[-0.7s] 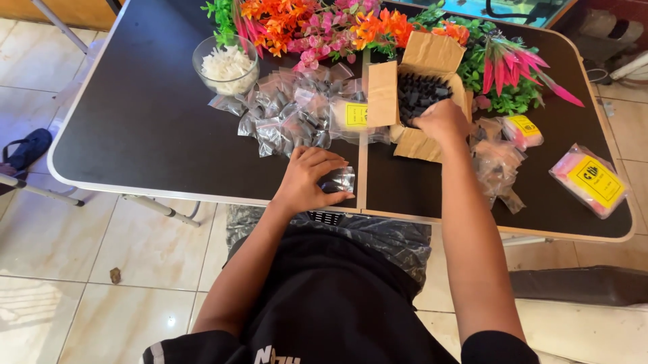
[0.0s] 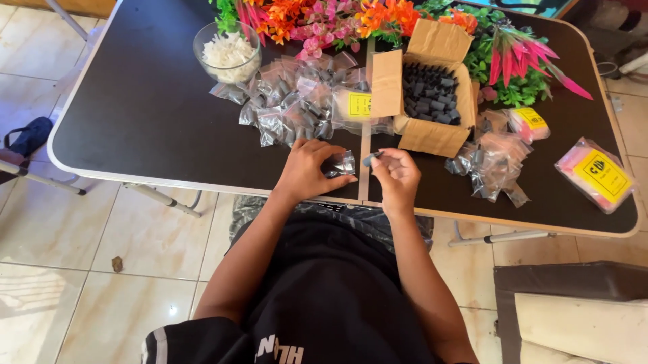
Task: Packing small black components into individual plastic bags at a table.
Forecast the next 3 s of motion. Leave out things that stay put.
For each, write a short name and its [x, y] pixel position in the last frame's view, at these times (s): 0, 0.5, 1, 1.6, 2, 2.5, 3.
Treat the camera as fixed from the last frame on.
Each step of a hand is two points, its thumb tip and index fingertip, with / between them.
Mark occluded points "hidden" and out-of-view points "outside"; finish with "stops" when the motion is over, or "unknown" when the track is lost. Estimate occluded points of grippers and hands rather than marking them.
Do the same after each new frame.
small black component: [371, 160] [353, 164] [346, 165] hidden hidden hidden hidden
left hand: [353, 180]/[343, 153] [352, 184]/[344, 159] [351, 182]/[344, 161] [346, 183]/[344, 159] [346, 177]/[346, 152] [345, 169]/[345, 167] [343, 171]/[345, 163]
right hand: [371, 159]/[379, 148] [356, 165]/[363, 158] [351, 168]/[351, 163] [343, 176]/[348, 161] [350, 170]/[348, 165] [342, 174]/[344, 169] [349, 169]/[348, 170]

